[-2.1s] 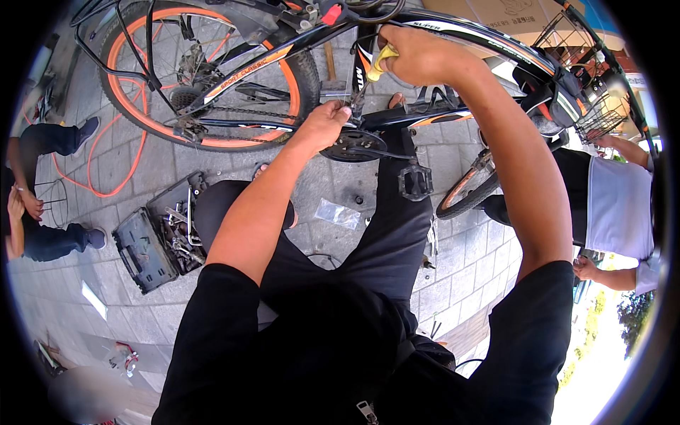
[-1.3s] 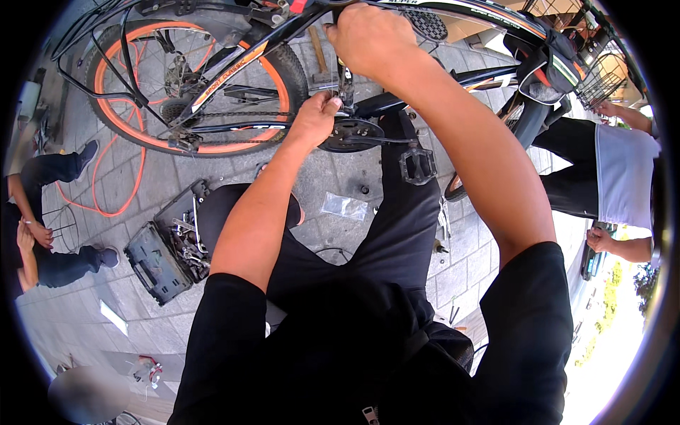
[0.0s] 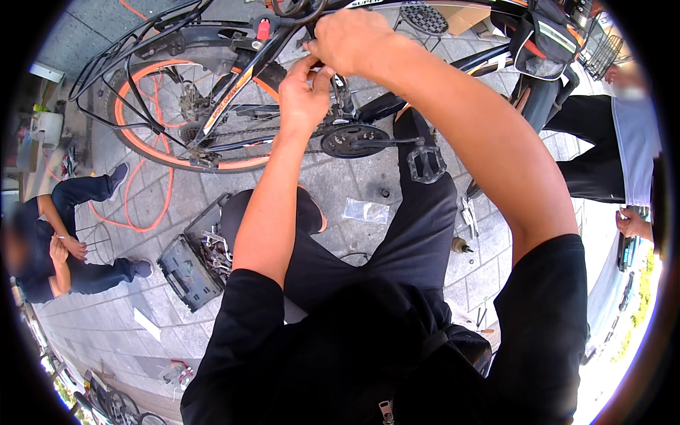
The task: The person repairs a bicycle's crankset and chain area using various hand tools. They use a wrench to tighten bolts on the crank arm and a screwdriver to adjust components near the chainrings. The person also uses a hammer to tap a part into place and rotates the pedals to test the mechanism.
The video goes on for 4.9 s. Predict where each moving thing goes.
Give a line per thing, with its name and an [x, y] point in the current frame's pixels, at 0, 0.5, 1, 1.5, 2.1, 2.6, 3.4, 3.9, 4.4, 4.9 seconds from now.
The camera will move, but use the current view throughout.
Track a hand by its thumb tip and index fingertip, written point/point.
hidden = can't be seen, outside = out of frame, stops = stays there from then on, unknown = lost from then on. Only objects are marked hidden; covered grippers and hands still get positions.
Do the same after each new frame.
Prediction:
yellow-handled screwdriver: [317, 53] [308, 38] [311, 36] [308, 36] [313, 60] [329, 76] [333, 80] stops
left hand: [331, 68]/[322, 56] [327, 70]/[315, 66] [333, 64]/[313, 59] [321, 67]/[309, 57] [331, 76]/[314, 74] [331, 102]/[324, 103] [326, 92]/[324, 89] stops
right hand: [315, 51]/[331, 43] [312, 52]/[324, 47] [311, 42]/[330, 45] [307, 49]/[324, 50] [323, 49]/[328, 40] [322, 53]/[314, 40] [325, 50]/[330, 36] [326, 50]/[328, 36] [324, 45]/[329, 35] [319, 54]/[320, 38]

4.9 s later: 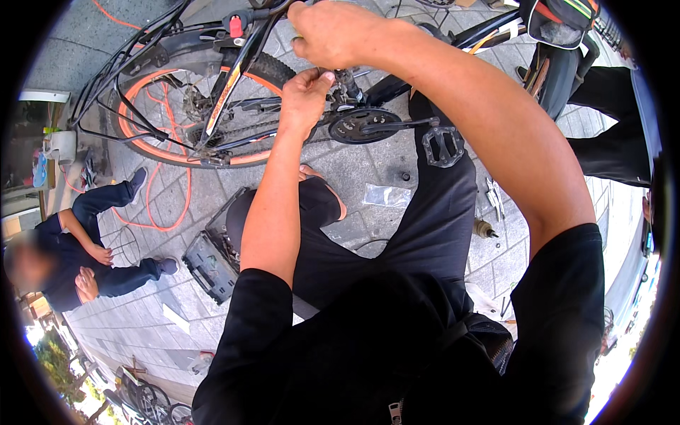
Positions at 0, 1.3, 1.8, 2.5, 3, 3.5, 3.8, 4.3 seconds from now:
yellow-handled screwdriver: [327, 68] [295, 20] [292, 35] hidden hidden hidden hidden hidden
left hand: [331, 75]/[331, 75] [323, 44]/[303, 35] [324, 48]/[310, 38] [330, 88]/[328, 97] [333, 90]/[334, 98] stops
right hand: [308, 40]/[309, 24] [302, 27]/[319, 18] [307, 37]/[315, 35] [294, 49]/[298, 31] [290, 50]/[292, 31] [293, 45]/[288, 30] [302, 48]/[302, 50] [318, 55]/[319, 52]

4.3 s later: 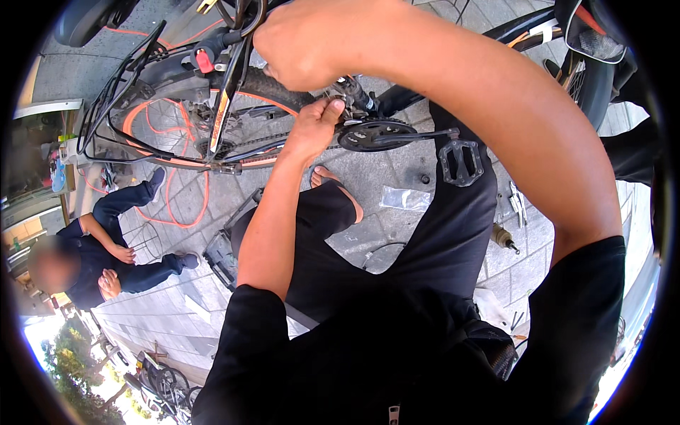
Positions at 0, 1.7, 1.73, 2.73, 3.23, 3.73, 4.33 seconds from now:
right hand: [307, 75]/[311, 68] [296, 58]/[297, 54] [296, 61]/[298, 57] [290, 63]/[294, 57] [295, 61]/[294, 59] [287, 65]/[295, 54] [310, 52]/[306, 43]

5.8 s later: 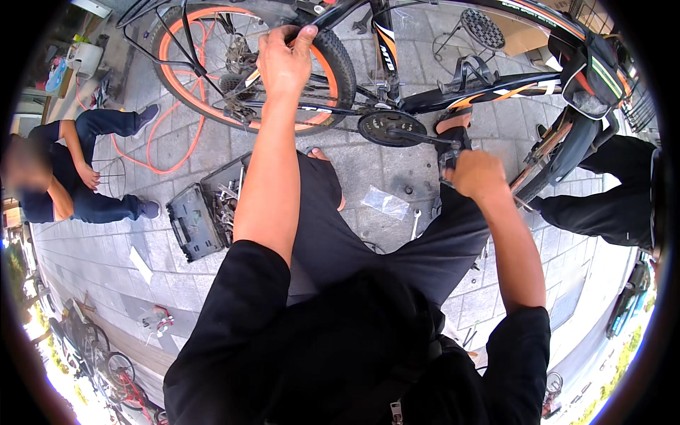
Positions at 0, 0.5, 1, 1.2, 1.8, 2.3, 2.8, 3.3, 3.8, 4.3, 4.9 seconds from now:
black and orange bicycle: [388, 66] [411, 71] [397, 65] [389, 64] [387, 47] [412, 52] [397, 57] [394, 53] [404, 70] [386, 56] [370, 48]
yellow-handled screwdriver: [448, 172] [480, 270] hidden hidden hidden hidden hidden hidden hidden [414, 268] [414, 268]
left hand: [316, 28]/[295, 31] [311, 19]/[293, 23] [317, 21]/[300, 18] [317, 19]/[301, 18] [324, 25]/[309, 24] [329, 24]/[315, 25] [320, 28]/[306, 29] [314, 25]/[303, 21] [310, 27]/[299, 20] [285, 12]/[270, 7] [257, 15]/[241, 13]
right hand: [450, 171]/[467, 168] [495, 234]/[493, 245] [438, 159]/[466, 166] [424, 169]/[451, 170] [332, 115]/[335, 118] [394, 178]/[399, 181] [453, 151]/[452, 151] [320, 129]/[322, 132] [471, 185]/[464, 181] [435, 257]/[433, 258] [420, 255]/[422, 252]

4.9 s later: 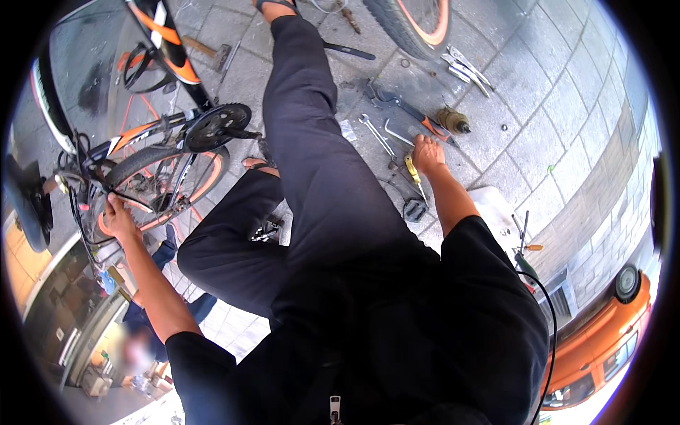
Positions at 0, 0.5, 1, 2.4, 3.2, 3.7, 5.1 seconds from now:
black and orange bicycle: [143, 130] [158, 133] [152, 140] [142, 129] stops
L-shaped metal wrench: [398, 136] hidden hidden [410, 227] [386, 241] [376, 309] [418, 299]
small brown oil bottle: [453, 120] [453, 120] [453, 120] [453, 120] [453, 120] [453, 120] [267, 72]
left hand: [111, 193]/[111, 192] [115, 184]/[113, 180] [134, 210]/[133, 201] [201, 278]/[213, 276] [165, 261]/[178, 264] [230, 225]/[232, 199] [284, 83]/[280, 89]
right hand: [416, 148]/[420, 141] [409, 135]/[412, 136] [440, 121]/[431, 119] [423, 239]/[443, 248] [392, 262]/[410, 262] [359, 342]/[351, 325] [411, 324]/[402, 318]

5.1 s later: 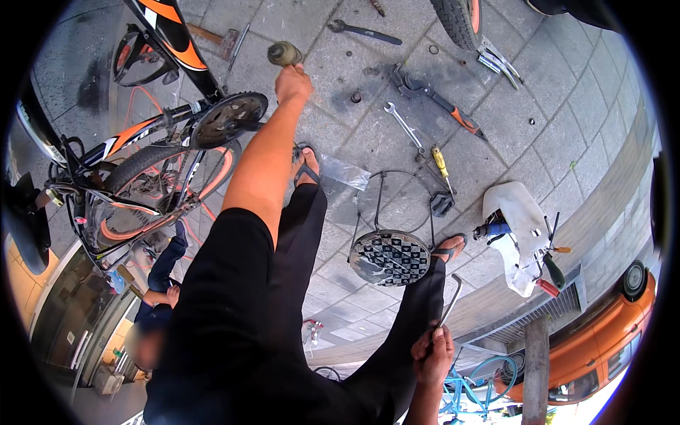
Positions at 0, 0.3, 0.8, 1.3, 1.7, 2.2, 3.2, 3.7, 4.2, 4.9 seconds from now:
L-shaped metal wrench: [449, 304] [445, 294] [450, 304] [489, 357] outside [128, 407] [57, 255] [61, 243] [48, 208] [70, 131]
small brown oil bottle: [284, 54] [281, 25] [287, 22] stops
round stool with dark patterned seat: [389, 257] [389, 257] [389, 257] [400, 293] [342, 375] [200, 379] [89, 266] [72, 236] [61, 137] [102, 90]
left hand: [302, 66]/[298, 73] [294, 35]/[297, 42] [390, 169]/[379, 152] [373, 261]/[372, 265] [283, 362]/[295, 358] [191, 373]/[190, 374] [85, 269]/[84, 264] [64, 224]/[64, 222] [47, 126]/[54, 122] [108, 68]/[109, 67]
right hand: [441, 330]/[432, 323] [434, 321]/[426, 314] [439, 330]/[430, 323] [471, 381]/[463, 372] outside [153, 424]/[154, 413] [65, 271]/[68, 267] [66, 260]/[69, 255] [53, 224]/[56, 217] [62, 146]/[66, 145]

